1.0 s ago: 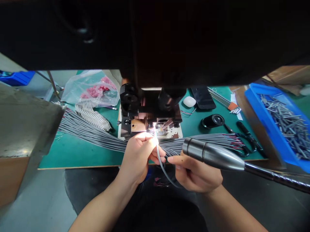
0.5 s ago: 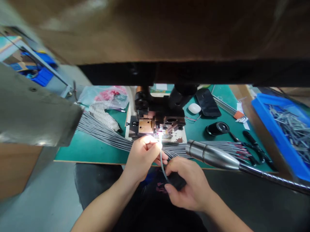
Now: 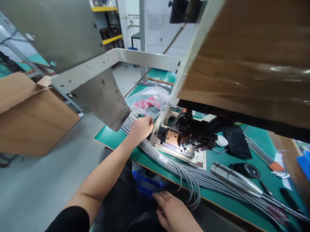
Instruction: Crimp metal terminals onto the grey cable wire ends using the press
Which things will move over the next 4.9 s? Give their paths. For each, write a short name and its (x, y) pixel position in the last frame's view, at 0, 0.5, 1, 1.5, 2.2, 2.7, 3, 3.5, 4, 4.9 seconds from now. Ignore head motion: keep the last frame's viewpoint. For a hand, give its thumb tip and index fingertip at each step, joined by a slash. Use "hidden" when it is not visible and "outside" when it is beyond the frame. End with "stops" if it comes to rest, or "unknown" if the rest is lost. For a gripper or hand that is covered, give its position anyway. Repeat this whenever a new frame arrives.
small pink connector: hidden hidden (155, 128) (176, 159) (184, 152) (182, 150) (182, 149) (182, 150) (182, 149) hidden
left hand: (151, 121)/(151, 123) (161, 109)/(158, 107) (153, 130)/(151, 131) (171, 162)/(173, 160) (170, 157)/(173, 157) (170, 158)/(173, 157) (170, 158)/(173, 157) (170, 158)/(173, 157) (169, 158)/(173, 157) (169, 160)/(173, 161)
right hand: (161, 209)/(151, 194) (160, 212)/(149, 204) (171, 183)/(164, 180) (180, 163)/(174, 159) (186, 156)/(186, 157) (184, 151)/(193, 163) (184, 151)/(191, 162) (185, 150)/(193, 162) (184, 148)/(189, 159) (236, 202)/(223, 192)

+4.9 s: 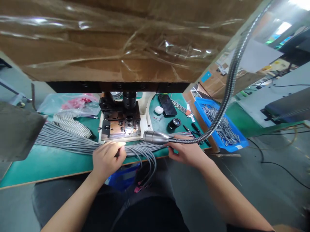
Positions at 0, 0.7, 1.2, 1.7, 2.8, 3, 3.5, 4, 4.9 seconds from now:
grey cable: hidden (135, 161) (130, 172) (135, 174) (135, 168) (135, 166) (134, 165) (134, 162) (135, 161)
left hand: (121, 148)/(124, 147) (130, 158)/(133, 158) (118, 147)/(118, 150) (128, 146)/(128, 154) (127, 143)/(127, 151) (128, 142)/(127, 150) (130, 143)/(129, 149) stops
right hand: (171, 148)/(164, 146) (139, 167)/(144, 175) (136, 169)/(130, 162) (129, 145)/(137, 151) (127, 138)/(132, 141) (127, 137)/(130, 140) (127, 136)/(129, 139) (126, 131)/(133, 144) (128, 133)/(129, 143)

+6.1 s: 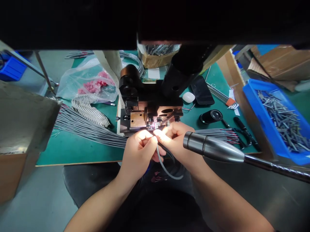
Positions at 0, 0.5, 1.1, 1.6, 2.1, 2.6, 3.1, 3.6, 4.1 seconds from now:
right hand: (155, 133)/(166, 141) (158, 135)/(157, 136) (156, 133)/(156, 135) (157, 134)/(158, 137) (156, 135)/(155, 135) (156, 134)/(155, 136) (157, 139)/(153, 133) (157, 137)/(153, 134) (159, 140)/(153, 133)

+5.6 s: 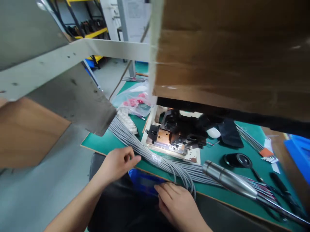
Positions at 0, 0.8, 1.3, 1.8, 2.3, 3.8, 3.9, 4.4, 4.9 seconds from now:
small pink connector: hidden hidden (150, 149) (166, 168) (163, 161) (173, 150) (174, 148) hidden hidden
left hand: (140, 158)/(132, 164) (150, 107)/(149, 108) (150, 145)/(151, 151) (164, 164)/(165, 168) (164, 165)/(163, 164) (154, 156)/(160, 155) (154, 156)/(159, 155) (153, 160)/(158, 157) (157, 172)/(164, 170)
right hand: (162, 196)/(155, 188) (153, 209)/(141, 208) (164, 173)/(162, 167) (166, 166)/(165, 167) (169, 164)/(164, 159) (178, 151)/(189, 155) (178, 150)/(189, 155) (205, 188)/(201, 179) (235, 198)/(225, 188)

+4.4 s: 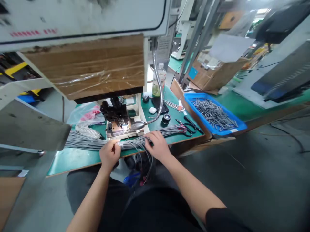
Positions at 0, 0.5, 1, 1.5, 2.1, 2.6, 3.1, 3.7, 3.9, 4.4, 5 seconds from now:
grey cable: hidden hidden (126, 154) (121, 149) (122, 152) (127, 153) (129, 150) (128, 146) stops
left hand: (115, 144)/(119, 141) (121, 150)/(125, 146) (121, 156)/(123, 149) (112, 138)/(116, 138) (123, 139)/(120, 145) (125, 137)/(124, 142) (126, 135)/(124, 140) (126, 133)/(126, 138) stops
right hand: (147, 140)/(144, 136) (162, 135)/(159, 134) (128, 156)/(132, 156) (126, 151)/(129, 154) (121, 141)/(124, 144) (125, 137)/(130, 142) (124, 132)/(126, 137) (122, 127)/(127, 135) stops

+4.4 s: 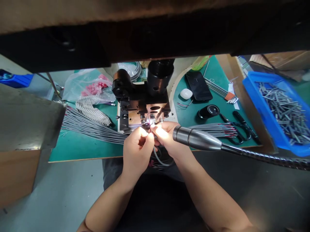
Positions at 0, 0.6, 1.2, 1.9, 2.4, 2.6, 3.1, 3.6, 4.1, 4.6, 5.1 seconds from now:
left hand: (152, 134)/(152, 144) (154, 132)/(151, 140) (151, 132)/(151, 140) (152, 132)/(153, 138) (152, 133)/(153, 139) (152, 132)/(152, 140) (152, 133)/(151, 141) (152, 132)/(153, 140) (120, 139)/(113, 149) (116, 87)/(111, 85) (120, 122)/(125, 124)
right hand: (149, 126)/(154, 137) (149, 130)/(155, 139) (155, 129)/(153, 127) (154, 131)/(149, 129) (158, 137)/(151, 131) (165, 142)/(156, 138) (171, 150)/(159, 148) (169, 155)/(162, 153) (157, 174)/(146, 175) (146, 183)/(138, 189) (146, 159)/(139, 160)

